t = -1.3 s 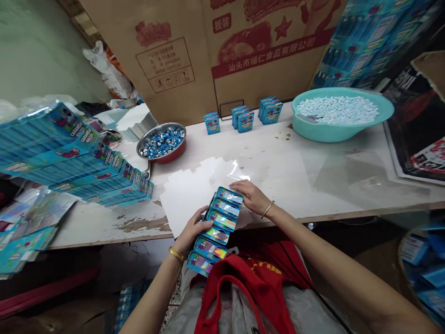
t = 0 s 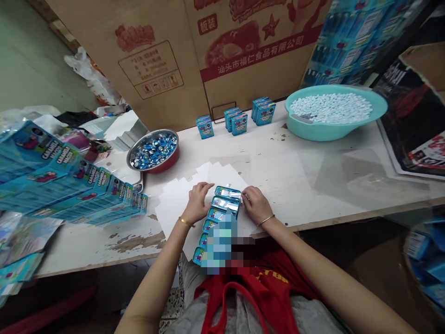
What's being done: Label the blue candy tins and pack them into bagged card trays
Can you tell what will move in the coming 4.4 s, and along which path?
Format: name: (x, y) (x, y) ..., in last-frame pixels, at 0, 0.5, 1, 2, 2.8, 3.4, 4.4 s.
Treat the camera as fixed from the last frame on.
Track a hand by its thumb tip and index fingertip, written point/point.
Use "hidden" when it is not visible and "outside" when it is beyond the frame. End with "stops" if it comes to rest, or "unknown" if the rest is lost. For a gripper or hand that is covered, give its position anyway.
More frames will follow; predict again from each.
card tray filled with blue candy tins: (217, 227) (217, 227) (214, 224) (215, 232) (199, 252) (214, 222) outside
clear plastic bag: (227, 178) (227, 171) (226, 172) (223, 190) (198, 245) (212, 219) outside
left hand: (213, 199)/(213, 186) (215, 187)/(213, 192) (212, 191)/(211, 198) (205, 208)/(203, 216) (206, 299)/(200, 312) (176, 219)/(174, 214) outside
right hand: (243, 194)/(240, 198) (244, 190)/(239, 192) (241, 201)/(237, 204) (238, 216)/(240, 222) (237, 276)/(251, 283) (247, 213)/(257, 221) unknown

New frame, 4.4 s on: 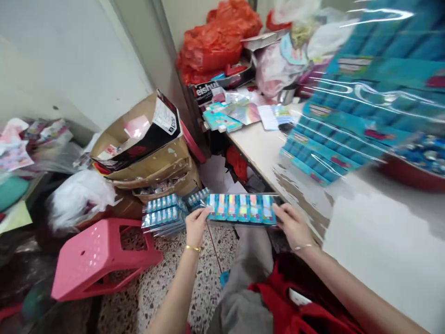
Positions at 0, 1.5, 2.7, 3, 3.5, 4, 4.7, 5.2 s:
card tray filled with blue candy tins: (241, 209) (206, 166) hidden hidden hidden hidden hidden hidden
clear plastic bag: (241, 206) (206, 165) hidden hidden hidden hidden hidden hidden
white and blue folding card tray: (396, 241) (396, 241) (432, 278) (394, 285) (418, 297) (439, 301) outside outside
left hand: (211, 209)/(212, 211) (244, 190)/(243, 183) outside outside outside outside outside outside

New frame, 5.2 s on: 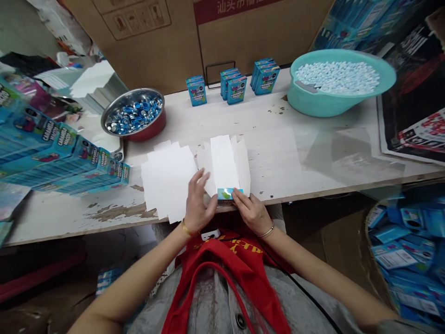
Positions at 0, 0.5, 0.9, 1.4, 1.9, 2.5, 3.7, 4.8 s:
white and blue folding card tray: (225, 168) (221, 167) (223, 161) (228, 161) (235, 171) (234, 183) (239, 177) (236, 169)
right hand: (239, 204)/(229, 192) (233, 199)/(230, 193) (236, 196)/(232, 197) (234, 196)/(258, 173) (259, 176)/(246, 161) (249, 176)/(246, 172) (250, 163)/(246, 164) (250, 183)/(246, 185)

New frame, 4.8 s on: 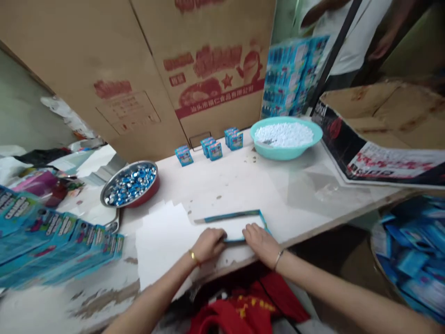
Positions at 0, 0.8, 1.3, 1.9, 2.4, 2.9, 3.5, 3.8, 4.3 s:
white and blue folding card tray: (232, 227) (234, 229) (238, 232) (242, 226) (240, 216) (235, 218) (239, 199) (235, 191) (236, 190)
bunch of three blue candy tins: (211, 148) (211, 148) (211, 148) (211, 148) (211, 148) (211, 148) (211, 148) (210, 145) (231, 154)
left hand: (224, 246)/(225, 243) (234, 246)/(235, 245) (211, 239)/(227, 240) (241, 248)/(237, 250) (240, 240)/(239, 231) (242, 252)/(238, 253) (232, 163)/(223, 147) (216, 149)/(206, 130) (230, 159)/(223, 135)
right hand: (249, 236)/(246, 239) (249, 238)/(253, 235) (238, 271)/(239, 257) (265, 270)/(251, 254) (257, 249)/(248, 235) (248, 248)/(243, 249) (253, 204)/(248, 189) (249, 192)/(244, 180) (250, 188)/(246, 178)

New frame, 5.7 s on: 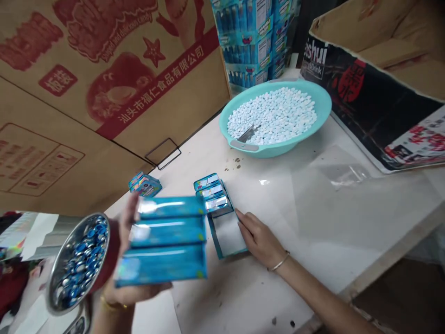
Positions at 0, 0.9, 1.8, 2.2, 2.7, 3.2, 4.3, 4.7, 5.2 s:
white and blue folding card tray: (224, 225) (218, 216) (218, 222) (218, 222) (218, 222) (218, 222) (226, 239) outside outside
bunch of three blue candy tins: (211, 193) (209, 188) (208, 193) (208, 193) (208, 193) (208, 193) (216, 205) (175, 290) outside
bunch of three blue candy tins: (165, 239) (224, 225) (219, 234) (219, 234) (219, 234) (219, 234) (227, 251) outside outside
clear plastic bag: (285, 195) (298, 196) (302, 192) (297, 192) (292, 205) (281, 204) (266, 204) (238, 231) (243, 228)
left hand: (187, 287)/(148, 207) (246, 257)/(228, 204) (296, 198)/(294, 202) (297, 203)/(290, 209) (289, 243)/(287, 257) (302, 263)/(306, 276) (210, 232)/(218, 225) outside outside
right hand: (242, 223)/(232, 208) (272, 213)/(268, 195) (323, 187)/(309, 183) (337, 197)/(320, 186) (328, 257)/(324, 259) (321, 274)/(299, 248) (253, 251)/(235, 234) (243, 297)/(224, 281) (253, 305)/(243, 298)

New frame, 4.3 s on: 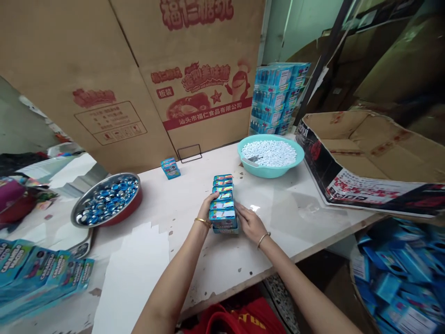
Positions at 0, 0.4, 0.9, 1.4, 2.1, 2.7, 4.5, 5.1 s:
white and blue folding card tray: (224, 209) (188, 258) (203, 304) (218, 289) (213, 272) (214, 278) (208, 305) (229, 244)
bunch of three blue candy tins: (223, 188) (184, 224) (213, 266) (226, 256) (219, 243) (219, 248) (199, 267) (247, 232)
bunch of three blue candy tins: (223, 213) (181, 282) outside (210, 317) (207, 301) (210, 305) (213, 332) (211, 244)
clear plastic bag: (254, 204) (229, 220) (233, 223) (243, 220) (234, 211) (222, 211) (204, 296) (226, 243)
left hand: (221, 192)/(224, 195) (163, 248)/(182, 245) (199, 297)/(204, 267) (213, 274)/(213, 251) (211, 234)/(212, 223) (206, 226)/(203, 235) unknown
right hand: (240, 214)/(232, 204) (227, 237)/(216, 228) (230, 247)/(224, 247) (238, 242)/(229, 237) (241, 239)/(239, 239) (238, 234)/(235, 237) outside (269, 240)/(271, 242)

